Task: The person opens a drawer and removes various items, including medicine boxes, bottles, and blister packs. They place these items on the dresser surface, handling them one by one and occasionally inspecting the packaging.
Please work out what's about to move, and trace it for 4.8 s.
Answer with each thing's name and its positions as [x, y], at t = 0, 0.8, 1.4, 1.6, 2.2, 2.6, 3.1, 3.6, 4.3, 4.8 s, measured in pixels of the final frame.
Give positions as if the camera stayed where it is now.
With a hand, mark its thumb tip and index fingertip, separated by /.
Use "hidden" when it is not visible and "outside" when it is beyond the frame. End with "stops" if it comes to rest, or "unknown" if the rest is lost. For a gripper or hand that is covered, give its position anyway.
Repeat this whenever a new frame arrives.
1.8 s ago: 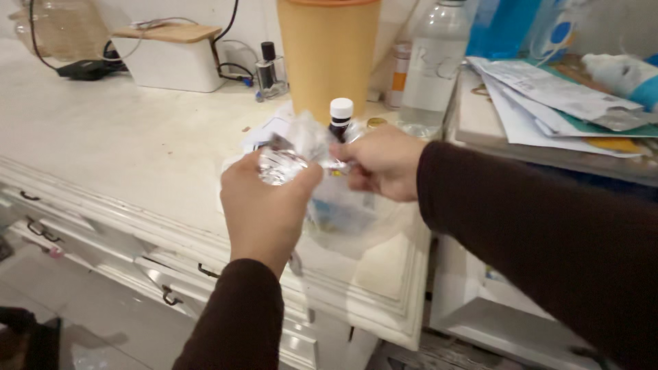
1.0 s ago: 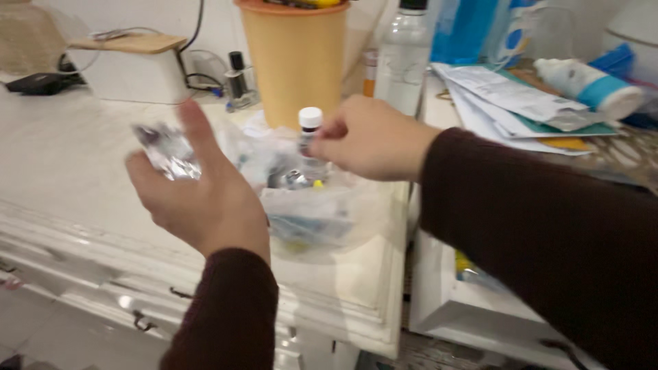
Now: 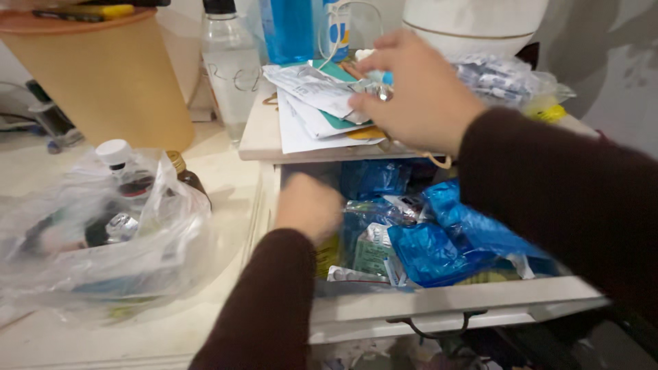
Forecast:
yellow medicine strip: [327, 254] [347, 193] [340, 181] [347, 185] [352, 209] [344, 233] [348, 228] [309, 179] outside [112, 152]
left hand: [333, 204]/[332, 219] [326, 180]/[332, 171] [331, 182]/[342, 182] [341, 186]/[347, 185] [364, 188]/[366, 193] [359, 220]/[352, 227] [356, 219]/[350, 222] [309, 157]/[319, 154] outside [39, 132]/[84, 148]
right hand: [348, 100]/[355, 68] [361, 210]/[358, 205] [396, 178]/[377, 168] [376, 196]/[374, 201] [374, 201]/[388, 223] [413, 191]/[405, 208] [354, 241]/[373, 254] [323, 163]/[353, 170] [55, 198]/[64, 169] [114, 118]/[120, 144]

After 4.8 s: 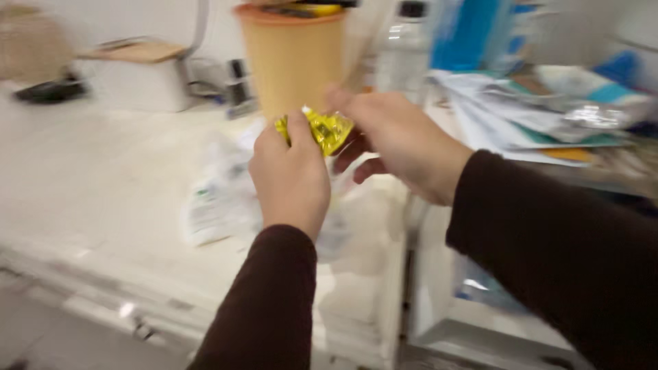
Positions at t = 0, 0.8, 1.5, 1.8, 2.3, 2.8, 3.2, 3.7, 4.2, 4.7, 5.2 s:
yellow medicine strip: [321, 131] outside outside outside stops
clear bag of white sachets: hidden [655, 112] [635, 99] [653, 119] stops
white and red medicine strip: hidden hidden hidden hidden hidden hidden [503, 228] [545, 211] [590, 103] [579, 113] [579, 113]
clear pouch of green medicine strips: [515, 287] [515, 287] [515, 287] [515, 287] [515, 287] [515, 287] [515, 287] [515, 287] [515, 287] [493, 264] [526, 261]
left hand: [292, 107]/[298, 124] outside outside/[629, 136] outside [441, 253]/[422, 251] [444, 265]/[433, 265] [477, 222]/[476, 227] [481, 183]/[489, 201] [462, 170]/[471, 187] [458, 256]/[444, 255] [489, 231]/[454, 226]
right hand: [340, 104]/[328, 125] outside outside outside [487, 257]/[473, 238] [426, 253]/[420, 247] [505, 229]/[495, 219] [539, 215]/[525, 221] [585, 97]/[588, 79] [526, 267]/[524, 231] [533, 242]/[516, 239]

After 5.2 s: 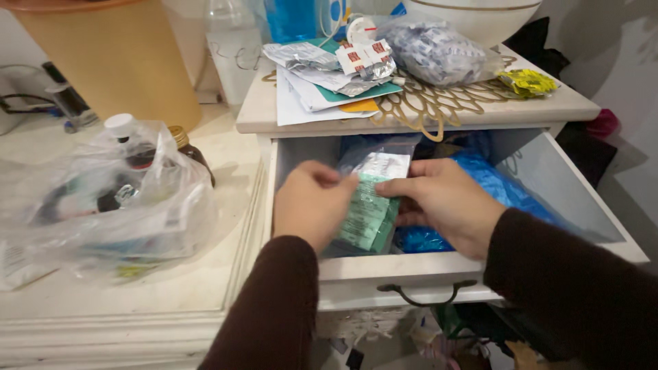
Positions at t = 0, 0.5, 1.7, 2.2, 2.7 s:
clear pouch of green medicine strips: [372, 200] [352, 182] [399, 49] stops
small blue medicine pouch: [422, 239] [422, 239] [363, 198] [346, 169] [320, 166]
silver pill blister pack: hidden hidden [341, 245] [341, 245] [356, 211]
left hand: [354, 182]/[331, 185] [332, 171]/[339, 165] [355, 201]/[352, 207] [326, 174]/[315, 167] [311, 172]/[296, 164]
right hand: [381, 182]/[373, 183] [365, 181]/[376, 162] [398, 221]/[399, 175] [352, 252]/[346, 211] [366, 222]/[358, 222]

